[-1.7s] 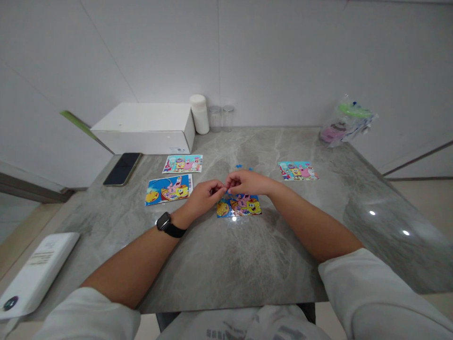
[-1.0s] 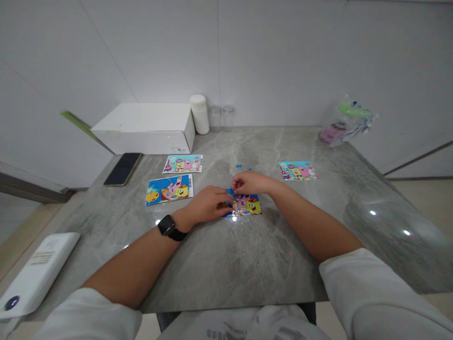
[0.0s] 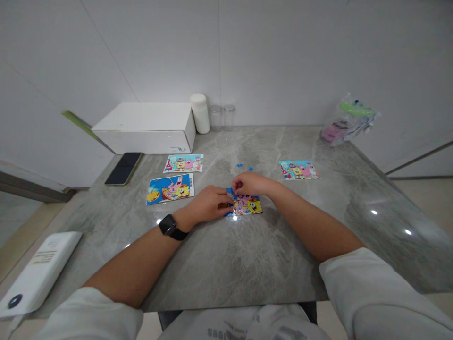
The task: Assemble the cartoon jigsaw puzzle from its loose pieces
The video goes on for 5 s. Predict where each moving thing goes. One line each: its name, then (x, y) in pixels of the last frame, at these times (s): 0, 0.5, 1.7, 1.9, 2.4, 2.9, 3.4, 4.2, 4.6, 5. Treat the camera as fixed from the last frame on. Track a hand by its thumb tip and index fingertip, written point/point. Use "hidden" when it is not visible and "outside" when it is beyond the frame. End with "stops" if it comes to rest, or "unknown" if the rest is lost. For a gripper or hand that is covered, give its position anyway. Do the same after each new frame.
left hand: (234, 210)/(235, 207) (233, 210)/(234, 208) (227, 196)/(227, 191) (221, 196)/(221, 183) (221, 222)/(224, 197) (224, 218)/(227, 199) (224, 214)/(227, 191) (220, 181)/(221, 180) (221, 184)/(224, 184) (225, 189)/(227, 185)
right hand: (237, 194)/(235, 194) (236, 194)/(234, 193) (246, 172)/(246, 171) (257, 181)/(255, 179) (262, 212)/(253, 199) (262, 212)/(254, 200) (264, 198)/(259, 190) (253, 180)/(253, 179) (249, 180)/(250, 178) (248, 180)/(248, 178)

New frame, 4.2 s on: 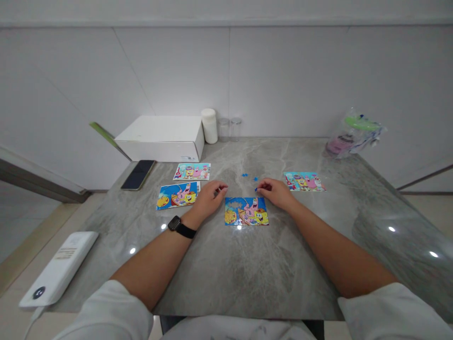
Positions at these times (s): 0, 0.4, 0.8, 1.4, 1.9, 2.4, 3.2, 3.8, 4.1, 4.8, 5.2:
small blue puzzle piece: (256, 190) (253, 191) (252, 190) (241, 202) (241, 203) (239, 204) hidden hidden hidden hidden hidden
small blue puzzle piece: (256, 178) (256, 178) (256, 178) (256, 178) (256, 178) (256, 178) (256, 178) (256, 178) (256, 178) (257, 187) (250, 191)
left hand: (226, 190)/(227, 189) (227, 193)/(229, 193) (231, 197)/(232, 194) (241, 220)/(240, 197) (242, 220)/(240, 198) (242, 220)/(240, 198) (229, 199)/(233, 195) (225, 187)/(224, 195) (223, 186)/(223, 193) (223, 186)/(224, 194) (227, 191)/(226, 194)
right hand: (258, 190)/(258, 189) (254, 190)/(255, 188) (253, 190)/(253, 188) (244, 203)/(241, 204) (243, 204)/(240, 204) (242, 204)/(240, 204) (249, 205)/(240, 207) (263, 182)/(258, 176) (258, 182)/(256, 177) (258, 188)/(256, 185) (255, 191)/(252, 190)

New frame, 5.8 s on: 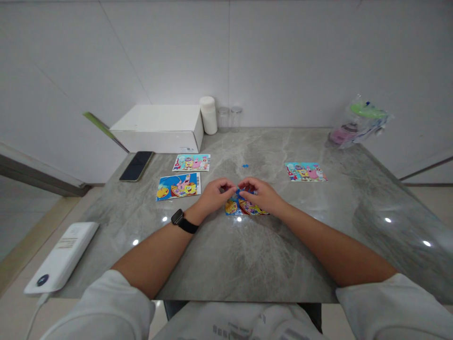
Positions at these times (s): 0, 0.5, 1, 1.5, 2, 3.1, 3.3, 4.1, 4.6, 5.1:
small blue puzzle piece: (238, 190) (230, 182) (233, 188) (230, 190) (229, 192) hidden hidden hidden hidden hidden
left hand: (237, 189)/(234, 193) (227, 182)/(226, 186) (229, 197)/(226, 188) (234, 209)/(231, 188) (234, 209)/(230, 190) (234, 209)/(231, 191) (234, 209)/(231, 191) (235, 209)/(231, 191) (227, 188)/(227, 185) (225, 183)/(225, 182)
right hand: (240, 193)/(239, 190) (233, 182)/(231, 182) (237, 187)/(232, 186) (237, 191)/(229, 190) (235, 193)/(227, 192) (233, 195)/(228, 194) (233, 195)/(230, 195) (247, 168)/(245, 164) (249, 171)/(248, 170) (250, 174)/(246, 173)

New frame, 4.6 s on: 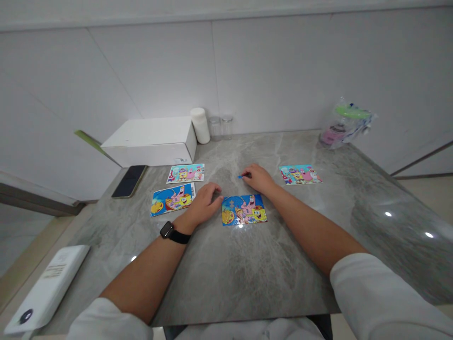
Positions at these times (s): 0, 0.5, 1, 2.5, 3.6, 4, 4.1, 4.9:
small blue puzzle piece: (241, 176) (241, 179) (244, 184) (232, 200) (231, 201) (231, 200) (231, 201) hidden
left hand: (222, 197)/(222, 193) (220, 192)/(220, 191) (220, 193)/(221, 190) (233, 218)/(231, 200) (233, 219)/(230, 199) (233, 219)/(229, 200) (233, 218)/(229, 200) (230, 222)/(230, 196)
right hand: (244, 178)/(242, 176) (246, 181)/(241, 179) (245, 184)/(243, 183) (235, 202)/(232, 202) (233, 202)/(232, 201) (234, 199)/(234, 198) (233, 202)/(234, 200) (264, 198)/(261, 192)

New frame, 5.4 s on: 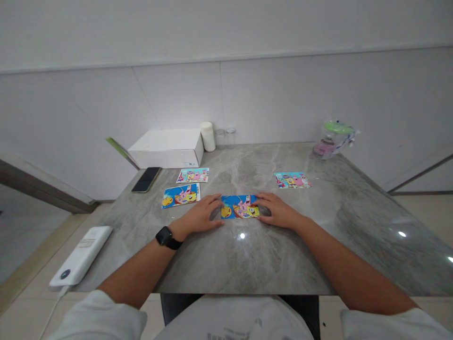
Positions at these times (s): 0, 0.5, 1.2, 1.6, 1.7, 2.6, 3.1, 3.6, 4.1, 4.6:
blue cartoon jigsaw puzzle: (240, 207) (239, 207) (271, 210) (299, 209) (303, 207) (301, 198) (299, 192) stops
left hand: (222, 224)/(224, 206) (223, 219)/(225, 208) (254, 222)/(255, 210) (284, 220)/(284, 209) (288, 219)/(287, 207) (289, 208)/(287, 201) (287, 201)/(285, 194) stops
right hand: (258, 218)/(251, 205) (258, 218)/(252, 206) (290, 223)/(282, 211) (320, 222)/(310, 210) (323, 219)/(314, 209) (321, 207)/(310, 198) (317, 201)/(307, 192) stops

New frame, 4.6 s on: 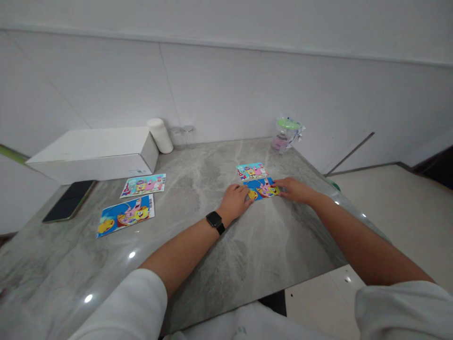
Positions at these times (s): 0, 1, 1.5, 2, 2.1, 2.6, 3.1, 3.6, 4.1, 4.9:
left hand: (254, 201)/(251, 193) (181, 209)/(185, 203) (188, 214)/(182, 225) (187, 217)/(180, 228) (187, 216)/(180, 228) (186, 213)/(185, 225) (182, 211)/(187, 211) (183, 212)/(185, 216) (163, 207)/(149, 193) (159, 217)/(147, 199)
right hand: (280, 195)/(270, 188) (201, 198)/(198, 198) (194, 209)/(193, 213) (195, 208)/(193, 211) (195, 209)/(193, 211) (195, 211)/(193, 214) stops

